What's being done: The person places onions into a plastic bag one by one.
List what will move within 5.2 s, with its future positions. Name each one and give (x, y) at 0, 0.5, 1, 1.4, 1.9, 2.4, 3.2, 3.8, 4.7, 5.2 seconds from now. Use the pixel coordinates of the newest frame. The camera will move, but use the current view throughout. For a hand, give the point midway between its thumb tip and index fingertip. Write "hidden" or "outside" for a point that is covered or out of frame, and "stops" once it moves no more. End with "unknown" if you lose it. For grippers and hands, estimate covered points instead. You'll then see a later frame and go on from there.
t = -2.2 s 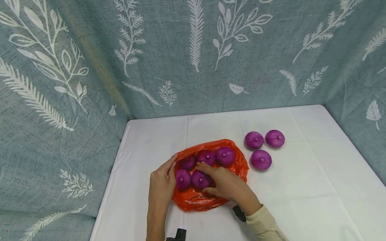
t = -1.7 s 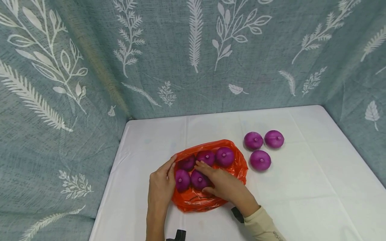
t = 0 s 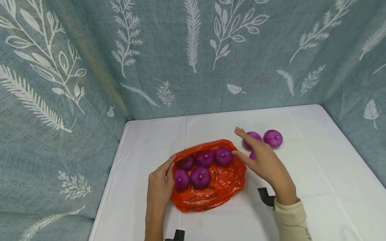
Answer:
purple onion: (273, 139) (273, 139) (273, 139) (273, 139) (273, 139) (273, 139) (273, 138) (274, 137) (275, 131) (269, 130)
right hand: (226, 142) (259, 126) (277, 126) (276, 132) (270, 135) (266, 137) (263, 138) (264, 136) (266, 130) (260, 130)

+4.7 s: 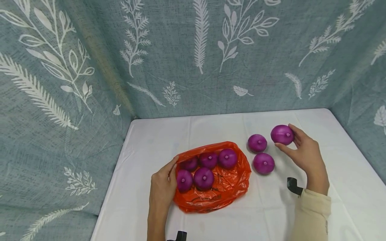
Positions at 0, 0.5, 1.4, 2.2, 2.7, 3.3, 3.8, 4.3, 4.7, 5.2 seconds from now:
purple onion: (282, 135) (276, 134) (262, 141) (247, 150) (237, 158) (230, 165) (227, 171) (225, 174) stops
right hand: (272, 134) (266, 134) (252, 141) (238, 150) (228, 158) (221, 164) (217, 169) (215, 172) stops

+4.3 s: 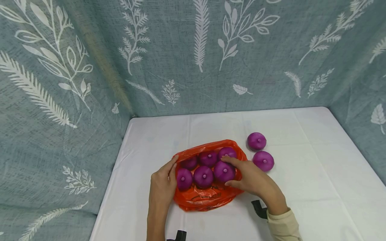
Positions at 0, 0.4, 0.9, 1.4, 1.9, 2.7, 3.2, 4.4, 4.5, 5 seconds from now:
right hand: (215, 170) (215, 171) (214, 172) (214, 172) (215, 171) (218, 163) (231, 152) (262, 150) (261, 151) (258, 157)

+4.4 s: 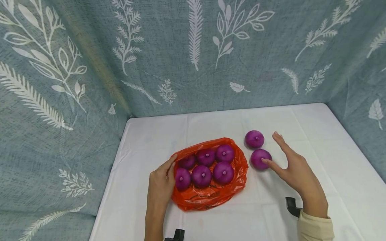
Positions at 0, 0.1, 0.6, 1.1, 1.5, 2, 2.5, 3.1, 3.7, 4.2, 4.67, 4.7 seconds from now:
purple onion: (261, 159) (261, 159) (261, 159) (261, 159) (261, 159) (261, 159) (262, 158) (258, 156) (252, 156) (243, 158) (230, 165) (230, 165)
right hand: (259, 148) (259, 149) (256, 155) (255, 157) (253, 158) (251, 158) (253, 158) (250, 157) (244, 157) (235, 158) (223, 165) (222, 165)

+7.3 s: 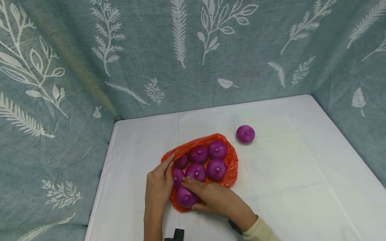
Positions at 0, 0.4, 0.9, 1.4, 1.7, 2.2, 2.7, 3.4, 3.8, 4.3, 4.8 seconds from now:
right hand: (178, 194) (180, 193) (186, 183) (209, 153) (227, 136) (242, 129) (244, 130) (242, 133) (239, 134) stops

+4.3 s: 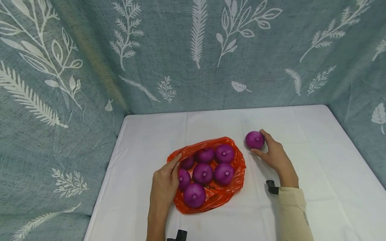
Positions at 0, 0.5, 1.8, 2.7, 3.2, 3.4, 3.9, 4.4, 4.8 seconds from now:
purple onion: (255, 141) (254, 141) (255, 133) (250, 137) (247, 139) (244, 143) (235, 154) (224, 164) (218, 172)
right hand: (247, 140) (246, 140) (246, 135) (241, 138) (238, 141) (236, 145) (227, 154) (218, 164) (211, 172)

